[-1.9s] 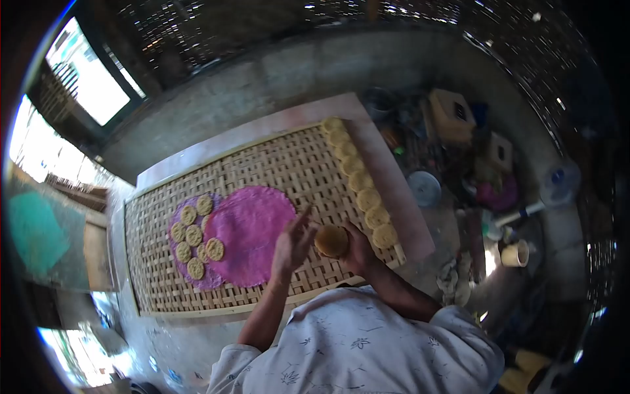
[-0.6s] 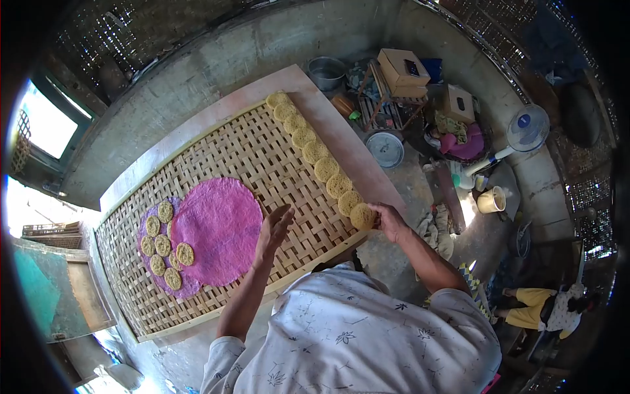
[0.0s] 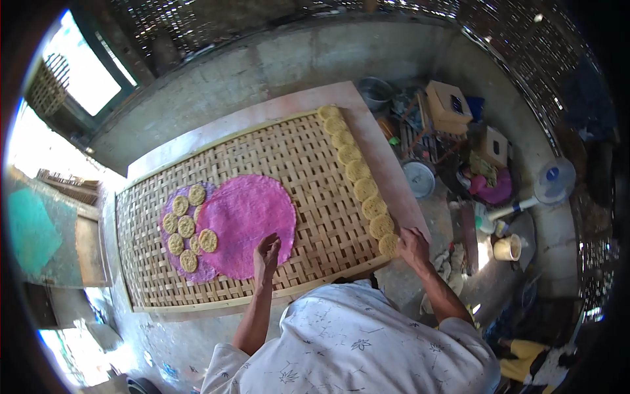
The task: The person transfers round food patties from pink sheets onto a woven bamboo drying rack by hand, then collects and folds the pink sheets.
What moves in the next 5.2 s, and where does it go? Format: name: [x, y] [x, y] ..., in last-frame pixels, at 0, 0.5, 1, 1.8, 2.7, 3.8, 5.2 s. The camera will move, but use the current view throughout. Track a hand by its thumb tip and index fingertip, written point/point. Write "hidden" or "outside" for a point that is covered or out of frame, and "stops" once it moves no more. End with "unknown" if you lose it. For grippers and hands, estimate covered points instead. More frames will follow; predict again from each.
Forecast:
round yellow patty: [208, 240] [208, 240] [208, 240] [208, 240] [205, 238] [310, 141] [310, 116]
left hand: [278, 241]/[275, 235] [259, 230]/[272, 223] [256, 239]/[253, 223] [259, 238]/[263, 215] [205, 245]/[200, 242] [260, 222]/[253, 211] [202, 233]/[194, 228]
right hand: [401, 239]/[403, 228] [351, 235]/[285, 229] [294, 227]/[292, 180] [307, 176]/[289, 135] [249, 242]/[249, 230] [309, 131]/[310, 128] [286, 197]/[283, 187]

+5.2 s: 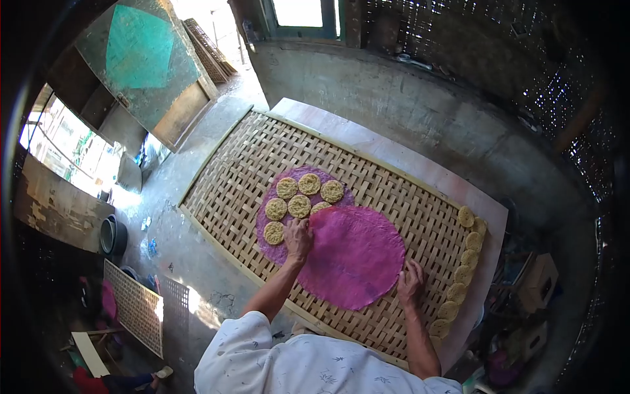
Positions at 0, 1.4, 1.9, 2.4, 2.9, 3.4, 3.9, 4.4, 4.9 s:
round bright pink sheet: [349, 256] [235, 186] stops
round yellow patty: hidden [361, 270] [361, 270] [361, 270] [361, 270] [361, 270] [361, 270] [393, 301] [406, 318]
left hand: [312, 229]/[309, 219] [323, 265]/[325, 247] [334, 258]/[332, 255] [360, 290]/[365, 288] [358, 272]/[359, 263] [357, 277]/[351, 269] [366, 274]/[357, 267] [398, 310]/[403, 301] [404, 338]/[403, 323]
right hand: [404, 273]/[409, 263] [372, 273]/[378, 263] [383, 297]/[390, 289] [384, 293]/[391, 287] [388, 315]/[395, 309] [411, 324]/[416, 317] [416, 330]/[419, 322] [410, 320]/[400, 316] [417, 326]/[414, 319]

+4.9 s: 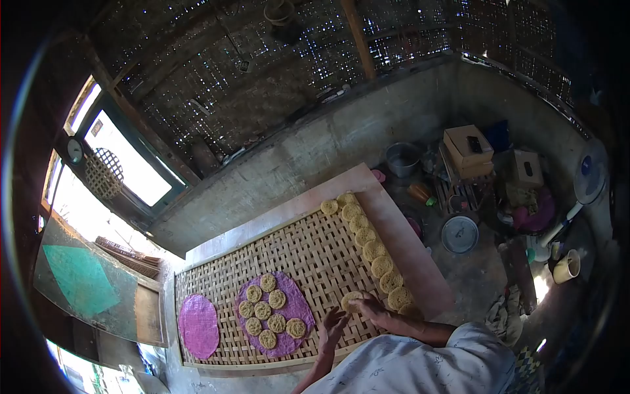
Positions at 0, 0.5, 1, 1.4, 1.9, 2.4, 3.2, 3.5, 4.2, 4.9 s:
round yellow patty: [352, 302] [341, 307] [342, 308] [338, 299] [327, 296] [345, 297] [340, 307] [348, 298] [317, 301] [335, 304]
left hand: [347, 315]/[342, 308] [339, 311]/[340, 309] [335, 305]/[334, 300] [333, 307]/[333, 301] [323, 300]/[324, 294] [339, 306]/[335, 297] [327, 308]/[323, 300] [321, 309]/[316, 302] [313, 306]/[320, 299] [330, 304]/[325, 292]
right hand: [350, 300]/[348, 298] [337, 308]/[336, 305] [339, 297]/[334, 298] [342, 294]/[340, 292] [339, 293]/[335, 292] [344, 293]/[339, 293] [343, 302]/[342, 295] [351, 292]/[348, 286] [331, 297]/[324, 290] [343, 293]/[336, 289]

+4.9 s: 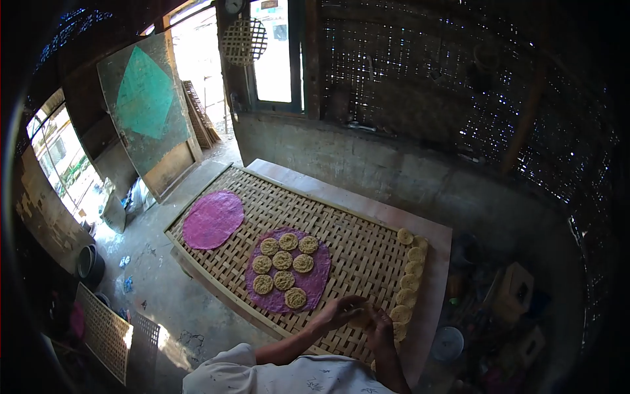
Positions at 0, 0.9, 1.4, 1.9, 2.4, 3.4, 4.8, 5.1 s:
round yellow patty: [363, 314] [399, 294] [413, 266] [399, 248] stops
round yellow patty: [308, 244] [308, 244] [308, 244] [308, 244] [308, 244] [309, 245] [342, 313] [363, 313]
left hand: [361, 312]/[363, 299] [346, 302]/[346, 291] [336, 306]/[336, 298] [329, 293]/[328, 287] [332, 282]/[330, 277] [314, 247]/[313, 245] [343, 310]/[341, 293] [348, 300]/[340, 288]
right hand: [374, 311]/[370, 304] [410, 293]/[408, 290] [419, 262]/[419, 261] [401, 246]/[405, 243] [407, 249]/[410, 241] [345, 303]/[350, 293] [358, 299]/[337, 301] [384, 301]/[368, 299]

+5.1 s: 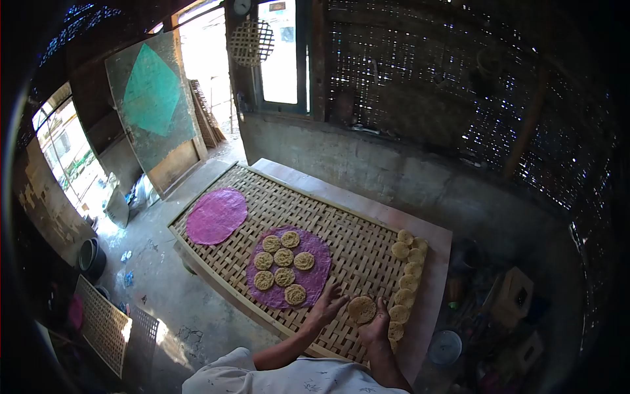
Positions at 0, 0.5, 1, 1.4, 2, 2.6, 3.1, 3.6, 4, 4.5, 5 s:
round yellow patty: [361, 309] [358, 311] [356, 311] [361, 303] [348, 294] [357, 302] [342, 294] [353, 300] [366, 283] [396, 263] [396, 265]
left hand: [347, 296]/[339, 284] [346, 302]/[356, 303] [358, 310]/[363, 297] [351, 299]/[344, 281] [346, 296]/[347, 294] [346, 290]/[340, 280] [335, 293]/[339, 293] [354, 296]/[351, 281] [353, 285]/[350, 279] [317, 269]/[314, 253] [313, 261]/[309, 252]
right hand: [382, 298]/[367, 295] [368, 305]/[361, 296] [374, 302]/[360, 297] [374, 300]/[363, 296] [360, 299]/[358, 291] [372, 295]/[363, 293] [354, 297]/[350, 289] [368, 295]/[355, 292] [376, 282]/[371, 277] [398, 263]/[399, 258] [400, 267]/[406, 258]

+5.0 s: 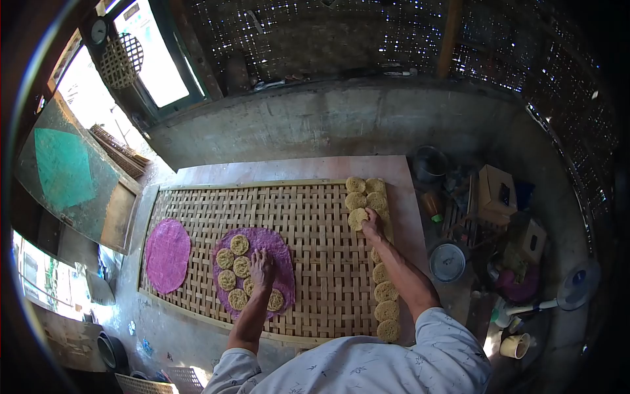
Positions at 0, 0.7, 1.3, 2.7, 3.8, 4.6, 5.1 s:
round yellow patty: [262, 260] [264, 263] [340, 275] [353, 267] [357, 243] stops
round yellow patty: [273, 299] [273, 299] [273, 299] [273, 299] [273, 298] [322, 287] [316, 300]
left hand: [271, 258]/[263, 249] [269, 261]/[261, 263] [331, 309]/[318, 286] [292, 297]/[280, 288] [270, 300]/[261, 298] [307, 304]/[296, 294] [313, 302]/[314, 295]
right hand: [363, 220]/[366, 208] [367, 233]/[366, 227] [354, 264]/[340, 265] [357, 264]/[356, 255] [355, 247]/[363, 233] [334, 274]/[326, 275] [335, 288]/[325, 285]

